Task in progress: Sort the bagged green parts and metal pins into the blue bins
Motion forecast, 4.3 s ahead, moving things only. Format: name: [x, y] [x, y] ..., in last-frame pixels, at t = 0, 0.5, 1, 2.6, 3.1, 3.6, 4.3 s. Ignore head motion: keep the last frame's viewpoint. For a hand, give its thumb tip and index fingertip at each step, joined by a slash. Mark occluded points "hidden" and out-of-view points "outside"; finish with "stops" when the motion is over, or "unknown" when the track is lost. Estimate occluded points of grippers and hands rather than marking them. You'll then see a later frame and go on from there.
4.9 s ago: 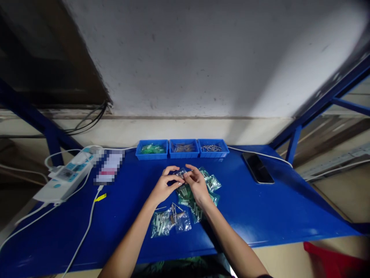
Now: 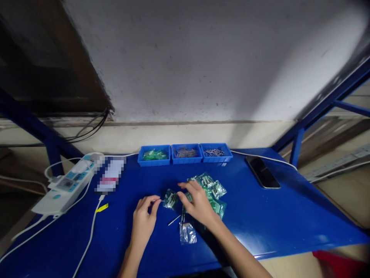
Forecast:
metal pin: hidden [175, 186] [177, 190] hidden hidden [179, 191] [177, 194]
left hand: [159, 200]/[160, 199] [171, 182]/[171, 188] [172, 190]/[173, 193] [180, 200]/[182, 202] [179, 199]/[181, 202] [171, 194]/[175, 190] [173, 193]/[175, 194]
right hand: [181, 191]/[177, 185] [180, 186]/[178, 187] [182, 190]/[181, 195] unknown

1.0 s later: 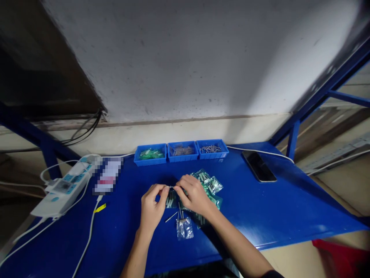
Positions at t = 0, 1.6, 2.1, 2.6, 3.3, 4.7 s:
left hand: [167, 189]/[169, 191] [177, 198]/[179, 200] [176, 197]/[178, 199] [168, 192]/[171, 189] [169, 191]/[171, 192] [165, 194]/[167, 196]

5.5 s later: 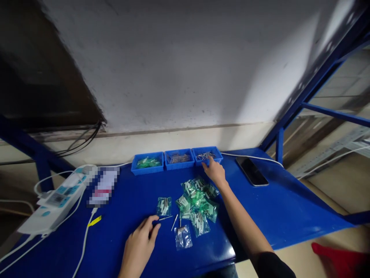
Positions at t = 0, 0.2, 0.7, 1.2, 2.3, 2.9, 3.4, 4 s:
metal pin: [165, 219] [166, 216] [166, 216] [158, 220] [214, 170] hidden hidden hidden
metal pin: [174, 223] [174, 223] [174, 223] [174, 223] [175, 219] [169, 218] [166, 219] [244, 182]
blue bin of metal pins: [207, 156] [210, 161] [216, 166] [206, 156] stops
left hand: [156, 223]/[158, 219] [157, 221]/[159, 213] [158, 224]/[160, 225] [155, 220]/[156, 224] [173, 220]/[173, 220] [164, 219]/[165, 213] [158, 218]/[163, 220] [161, 205]/[156, 199]
right hand: [205, 162]/[209, 156] [208, 171]/[210, 168] [213, 175]/[215, 172] [202, 169]/[203, 162] [219, 174]/[213, 173] [172, 221]/[169, 215] [173, 220]/[173, 221] [241, 186]/[233, 184]

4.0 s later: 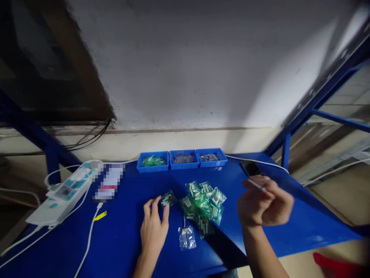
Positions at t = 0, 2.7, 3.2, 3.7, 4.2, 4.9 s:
small bag of green parts: [168, 199] [175, 145] [183, 145] [183, 145] [172, 149] [176, 146]
left hand: [165, 204]/[161, 197] [170, 154]/[170, 158] [179, 153]/[181, 149] [178, 156]/[182, 151] [170, 152]/[168, 150] [171, 150]/[175, 155]
right hand: [252, 189]/[244, 186] [214, 145]/[204, 145] [191, 150]/[189, 150] [187, 146]/[184, 151] [180, 156]/[172, 155] [182, 156]/[173, 155]

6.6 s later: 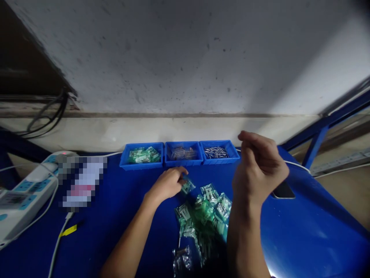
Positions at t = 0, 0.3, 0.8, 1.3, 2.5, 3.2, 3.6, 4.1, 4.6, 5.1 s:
small bag of green parts: [187, 185] [170, 151] [178, 152] [174, 157] [200, 159] [193, 163] [189, 178] [175, 197] [183, 194] [172, 195]
left hand: [184, 179]/[189, 175] [164, 153]/[165, 148] [168, 158]/[173, 158] [161, 149]/[170, 162] [178, 174]/[194, 164] [187, 170]/[190, 161] [178, 184]/[182, 179] [173, 198]/[172, 182] [180, 210]/[186, 208] [173, 201]/[173, 192]
right hand: [248, 141]/[241, 133] [223, 143]/[215, 137] [192, 146]/[182, 148] [187, 162]/[175, 157] [204, 167]/[192, 162] [200, 170]/[193, 173] [188, 181]/[188, 176] [187, 202]/[176, 196] [186, 196]/[184, 196] [184, 202]/[176, 199]

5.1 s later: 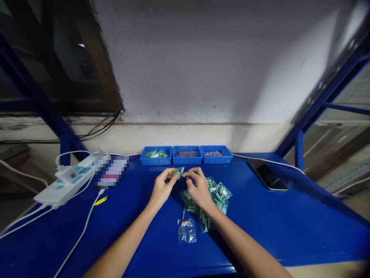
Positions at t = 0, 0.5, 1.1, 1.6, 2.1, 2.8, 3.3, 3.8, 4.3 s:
small bag of green parts: [178, 173] [178, 174] [184, 170] [177, 171] [183, 171] [179, 172] [182, 173] [176, 174] [158, 154]
left hand: [179, 176]/[179, 172] [174, 170]/[179, 176] [181, 181]/[185, 178] [176, 173]/[177, 171] [177, 179]/[183, 172] [174, 170]/[177, 174] [178, 180]/[183, 178] [174, 170]/[179, 175] [176, 167]/[173, 159]
right hand: [187, 177]/[181, 177] [187, 177]/[180, 173] [187, 171]/[185, 172] [187, 180]/[179, 176] [185, 173]/[183, 180] [187, 177]/[178, 171] [186, 172]/[182, 176] [183, 177]/[179, 177] [199, 171]/[191, 168]

